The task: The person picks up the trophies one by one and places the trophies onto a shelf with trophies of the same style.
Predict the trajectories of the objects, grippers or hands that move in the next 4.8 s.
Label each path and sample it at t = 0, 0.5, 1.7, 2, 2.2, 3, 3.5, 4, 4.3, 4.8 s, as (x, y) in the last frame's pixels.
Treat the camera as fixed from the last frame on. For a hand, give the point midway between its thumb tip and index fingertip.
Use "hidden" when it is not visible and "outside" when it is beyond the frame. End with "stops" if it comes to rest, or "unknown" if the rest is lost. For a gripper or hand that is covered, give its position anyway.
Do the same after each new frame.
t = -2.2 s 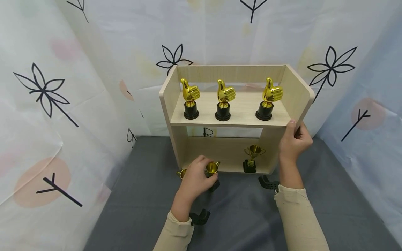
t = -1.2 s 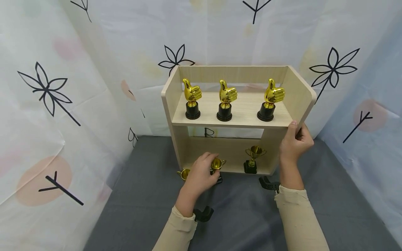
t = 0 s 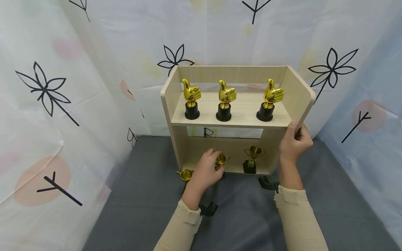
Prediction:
gold cup trophy with black base: (221, 166) (221, 165) (224, 160) stops
left hand: (222, 160) (222, 159) (227, 153) (228, 152) (229, 151) (228, 149) (225, 148) (227, 149) (227, 148) (221, 145)

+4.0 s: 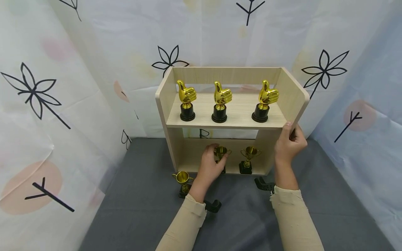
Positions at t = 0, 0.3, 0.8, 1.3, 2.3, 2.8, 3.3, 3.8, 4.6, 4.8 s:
left hand: (223, 150) (223, 149) (217, 147) (206, 149) (185, 155) (185, 159) (187, 166) (189, 172) (188, 176) (187, 177)

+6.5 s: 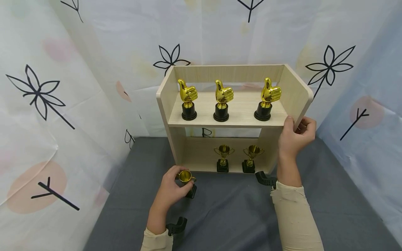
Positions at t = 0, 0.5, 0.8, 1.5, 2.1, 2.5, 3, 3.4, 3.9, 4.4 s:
gold cup trophy with black base: (187, 183) (188, 183) (189, 182) (190, 179) (191, 177) (192, 175) (193, 174) stops
left hand: (190, 177) (191, 177) (191, 176) (193, 173) (194, 170) (194, 168) (195, 166) stops

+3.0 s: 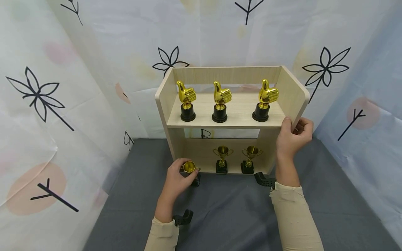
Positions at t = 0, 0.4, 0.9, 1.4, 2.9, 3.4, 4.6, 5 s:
gold cup trophy with black base: (192, 174) (192, 174) (193, 173) (193, 172) (194, 171) (195, 169) (196, 163) (197, 161)
left hand: (194, 167) (195, 167) (195, 167) (196, 165) (198, 163) (198, 162) (199, 154) (200, 153)

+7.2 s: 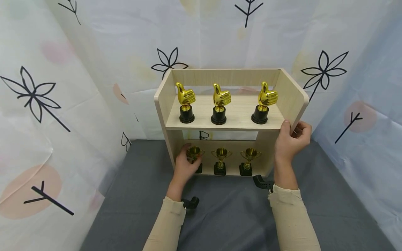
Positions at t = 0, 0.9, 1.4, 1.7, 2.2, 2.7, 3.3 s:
left hand: (195, 150) (193, 154) (192, 158) stops

